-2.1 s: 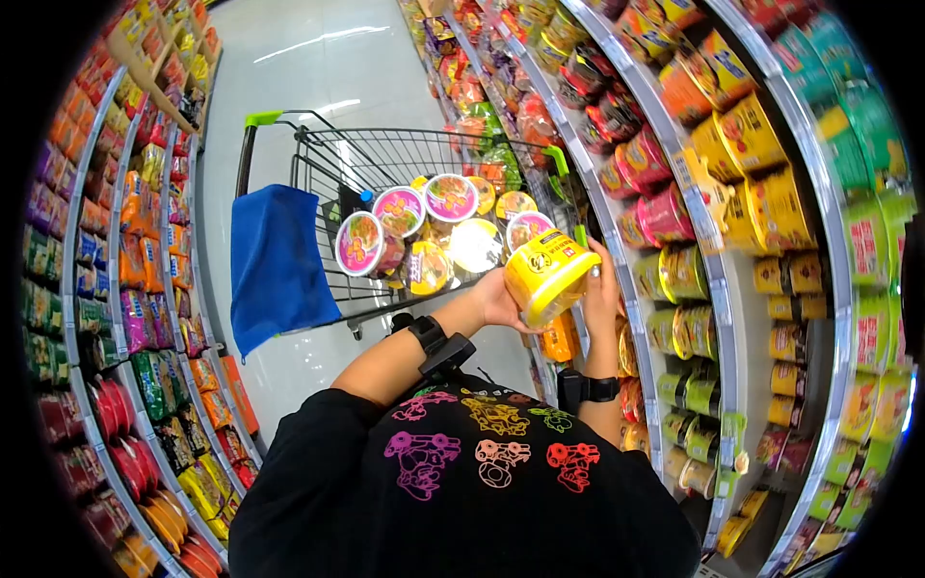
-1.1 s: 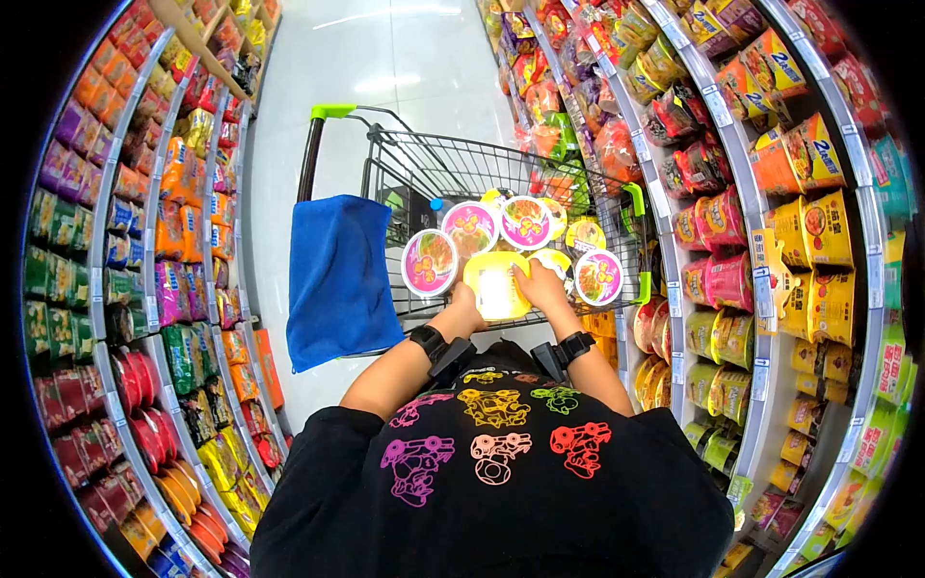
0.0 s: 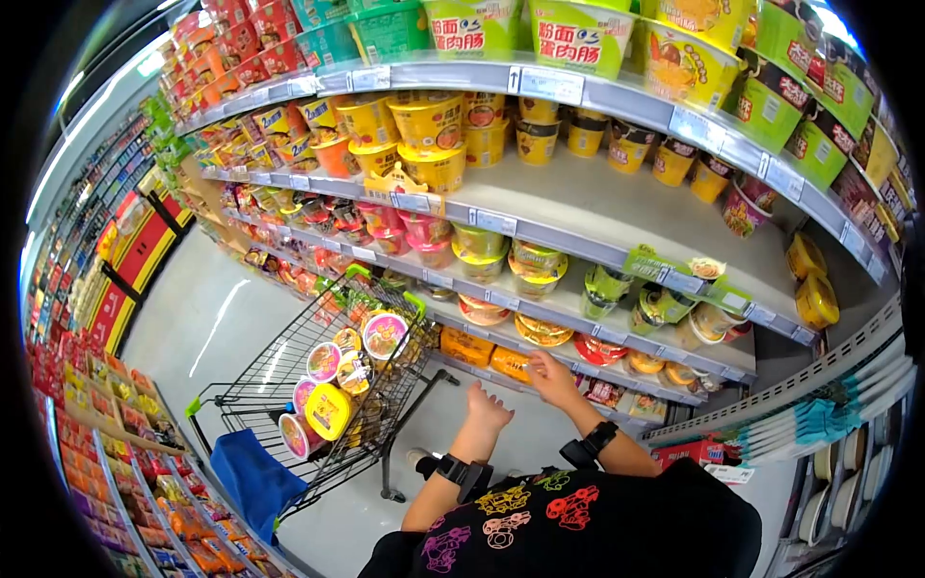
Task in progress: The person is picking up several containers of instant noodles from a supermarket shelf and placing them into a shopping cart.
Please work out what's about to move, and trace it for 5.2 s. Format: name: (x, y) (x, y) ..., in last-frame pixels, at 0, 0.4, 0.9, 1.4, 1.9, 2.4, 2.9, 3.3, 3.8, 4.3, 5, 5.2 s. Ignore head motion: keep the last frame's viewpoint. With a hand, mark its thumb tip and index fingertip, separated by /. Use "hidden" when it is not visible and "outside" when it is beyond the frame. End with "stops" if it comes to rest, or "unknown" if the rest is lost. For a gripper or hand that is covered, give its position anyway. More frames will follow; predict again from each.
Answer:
round yellow tomato-egg noodle bowl: (429, 121) (429, 121) (429, 121) (429, 121) (429, 121) (427, 128) (418, 135) (348, 160) (271, 244) (254, 297) (265, 312) (289, 305)
left hand: (475, 380)/(484, 390) (446, 373)/(457, 382) (363, 307)/(373, 309) (377, 271)/(375, 255) (391, 180)/(381, 156) (404, 138)/(397, 121) (401, 169)/(388, 148) (314, 216)/(305, 184) (216, 273)/(230, 232) (177, 295)/(220, 259) (194, 301)/(233, 270) (225, 305)/(247, 266)
right hand: (528, 370)/(531, 352) (499, 370)/(499, 351) (434, 309)/(437, 288) (436, 249)/(442, 226) (451, 168)/(467, 133) (443, 146)/(467, 112) (431, 168)/(456, 124) (351, 178)/(404, 123) (304, 221)/(292, 231) (288, 293)/(295, 324) (289, 317)/(291, 314) (307, 299)/(306, 301)

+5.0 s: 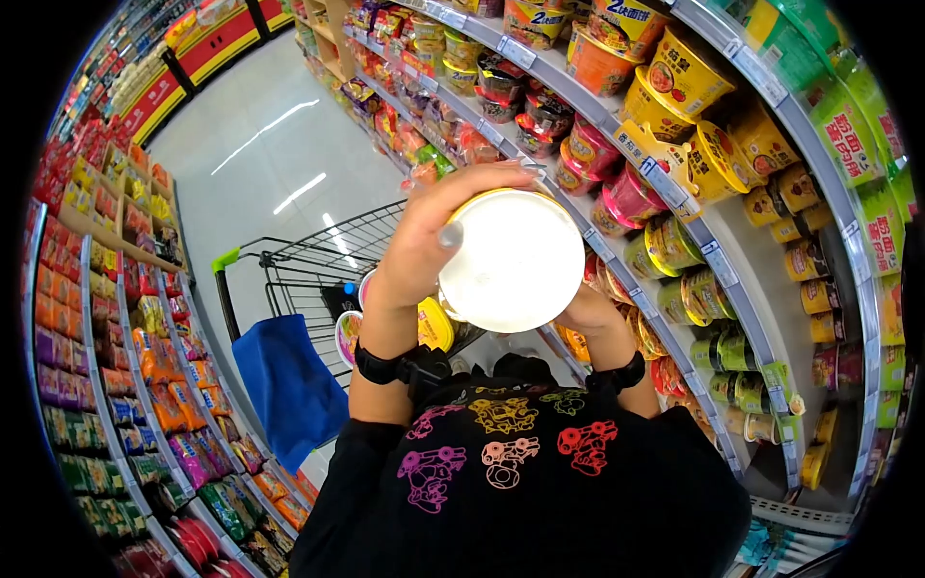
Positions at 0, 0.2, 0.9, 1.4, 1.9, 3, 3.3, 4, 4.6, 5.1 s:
round yellow tomato-egg noodle bowl: (509, 257) (541, 259) (488, 223) (418, 261) (436, 246) (492, 233) (396, 252) (374, 273) (368, 274) (365, 274)
left hand: (453, 227)/(525, 182) (518, 263)/(545, 185) (484, 262)/(455, 199) (410, 276)/(359, 254) (430, 260)/(383, 256) (469, 226)/(464, 221) (370, 251)/(358, 246) (357, 271)/(343, 272) (360, 282)/(337, 274) (397, 238)/(363, 241)
right hand: (539, 279)/(508, 252) (564, 261)/(530, 240) (531, 209)/(499, 206) (446, 209)/(419, 216) (460, 209)/(435, 218) (514, 219)/(511, 213) (410, 235)/(412, 227) (386, 261)/(389, 252) (375, 264)/(385, 249) (463, 219)/(472, 197)

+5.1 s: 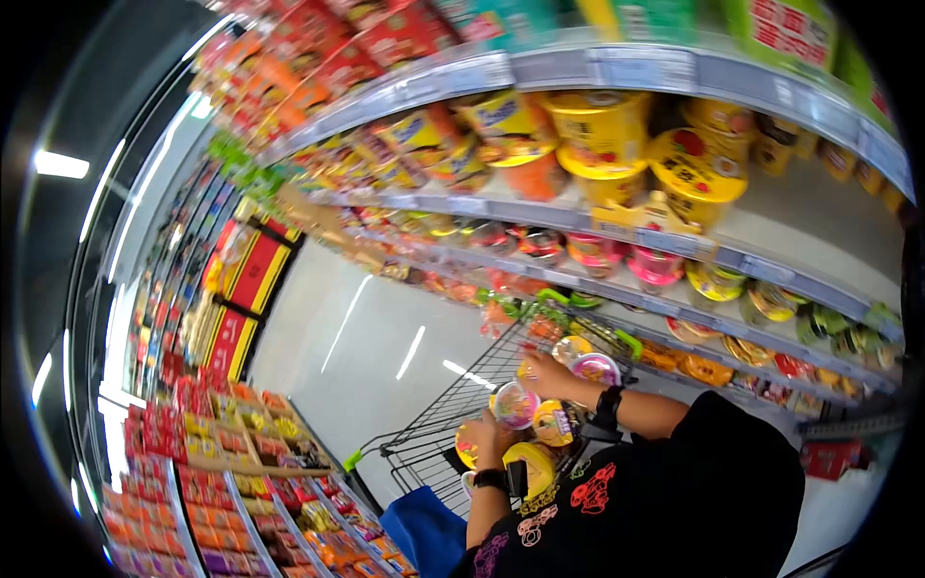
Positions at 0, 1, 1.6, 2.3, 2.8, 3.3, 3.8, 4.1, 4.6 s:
round yellow tomato-egg noodle bowl: (697, 176) (698, 175) (719, 177) (775, 205) (725, 244) (712, 239) (702, 248) (701, 250) (641, 304)
left hand: (486, 409)/(461, 422) (686, 209)/(666, 170) (731, 212)/(687, 174) (789, 325)/(756, 240) (774, 331)/(715, 213) (708, 234)/(678, 188) (694, 252)/(672, 201) (718, 286)/(676, 217) (610, 323)/(571, 294)
right hand: (521, 381)/(518, 357) (736, 221)/(757, 162) (741, 235)/(768, 171) (822, 290)/(814, 194) (757, 224)/(720, 206) (739, 213)/(709, 213) (728, 220)/(702, 222) (729, 220)/(708, 206) (670, 285)/(658, 245)

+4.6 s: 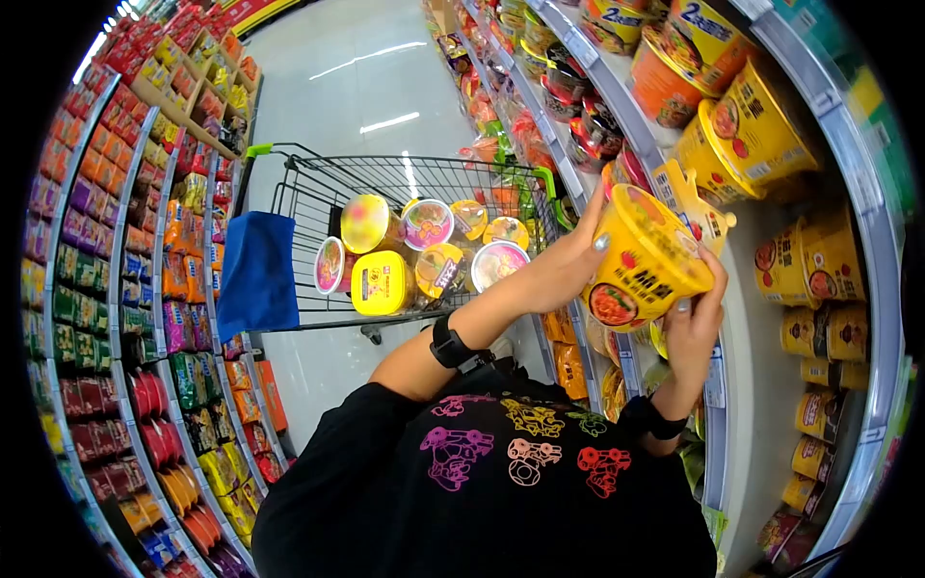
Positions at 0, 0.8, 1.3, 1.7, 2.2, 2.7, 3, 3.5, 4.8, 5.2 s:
round yellow tomato-egg noodle bowl: (645, 262) (432, 189) (413, 202) (409, 206) (412, 209) hidden hidden hidden hidden hidden
left hand: (612, 239)/(600, 181) (404, 173)/(431, 171) (394, 191)/(416, 189) (384, 193)/(387, 196) (428, 234)/(423, 223) (553, 465)/(546, 446) (570, 572)/(583, 546) outside outside outside
right hand: (681, 282)/(703, 247) (464, 186)/(473, 179) (435, 205)/(444, 200) (442, 213)/(450, 208) (455, 241)/(476, 225) (573, 501)/(592, 500) outside outside outside outside

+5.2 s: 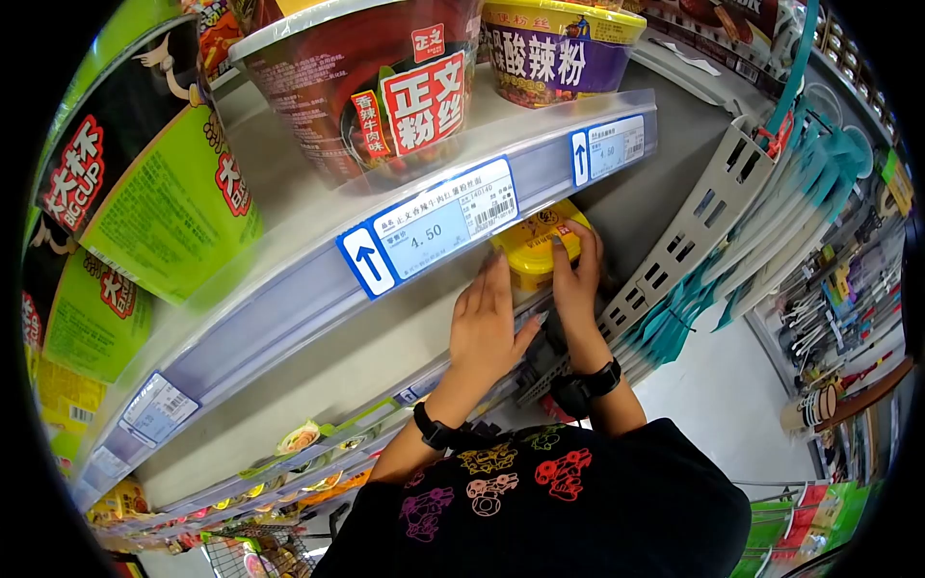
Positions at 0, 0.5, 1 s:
square yellow noodle tub: (539, 243) (524, 247) (514, 286)
left hand: (533, 317)/(498, 256) (533, 329)/(488, 266) (515, 407)/(449, 354)
right hand: (559, 241)/(568, 225) (545, 266)/(560, 242) (564, 338)/(579, 294)

